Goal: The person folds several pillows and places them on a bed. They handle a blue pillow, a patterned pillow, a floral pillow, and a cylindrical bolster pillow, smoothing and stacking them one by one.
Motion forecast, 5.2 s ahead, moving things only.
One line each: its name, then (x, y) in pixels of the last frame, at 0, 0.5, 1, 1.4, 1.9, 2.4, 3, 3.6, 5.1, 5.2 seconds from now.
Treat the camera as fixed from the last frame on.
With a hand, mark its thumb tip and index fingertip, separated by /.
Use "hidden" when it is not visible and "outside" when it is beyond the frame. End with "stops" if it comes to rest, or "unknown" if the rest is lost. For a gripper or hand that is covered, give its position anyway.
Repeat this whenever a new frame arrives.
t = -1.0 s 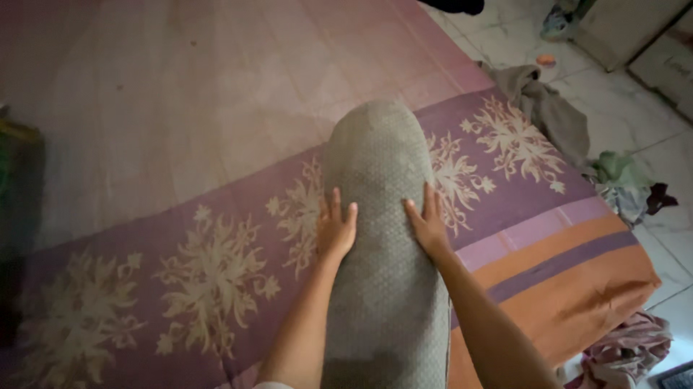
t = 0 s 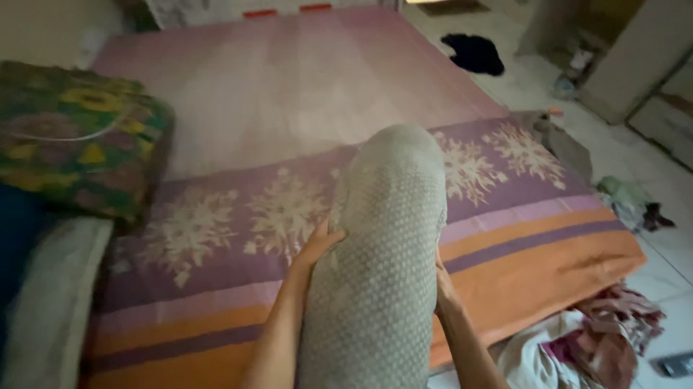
gray cylindrical bolster pillow: (377, 270) (242, 293) outside outside outside hidden hidden hidden hidden hidden
pink and white cloth bundle: (585, 344) (585, 344) (585, 344) (585, 344) (585, 344) (585, 344) (585, 344) (592, 333) (626, 359) (634, 359)
left hand: (344, 235)/(339, 210) (209, 235)/(201, 194) outside outside outside (326, 248)/(314, 207) outside/(587, 345) (586, 360)/(579, 337) (635, 353)/(628, 329) (636, 343)/(628, 333)
right hand: (422, 257)/(428, 235) (298, 246)/(312, 193) outside outside outside (340, 235)/(351, 203) outside/(640, 380) outside outside outside

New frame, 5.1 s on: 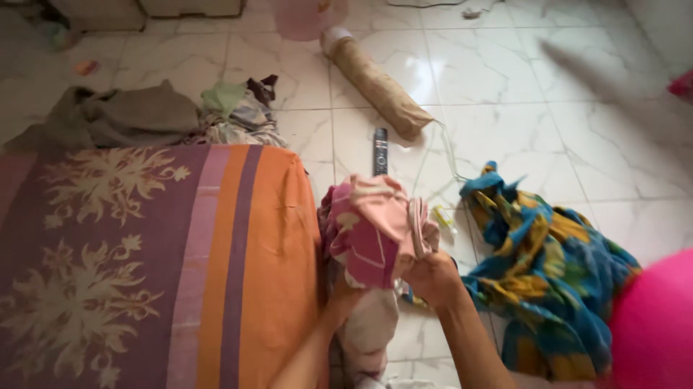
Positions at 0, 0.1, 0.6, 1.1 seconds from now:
pink and white cloth bundle: (371, 254) (372, 256) (356, 334) outside
left hand: (372, 287)/(351, 262) (365, 288)/(354, 272) (321, 320)/(343, 308) outside
right hand: (417, 245)/(404, 226) (419, 253)/(405, 236) outside/(418, 354) outside

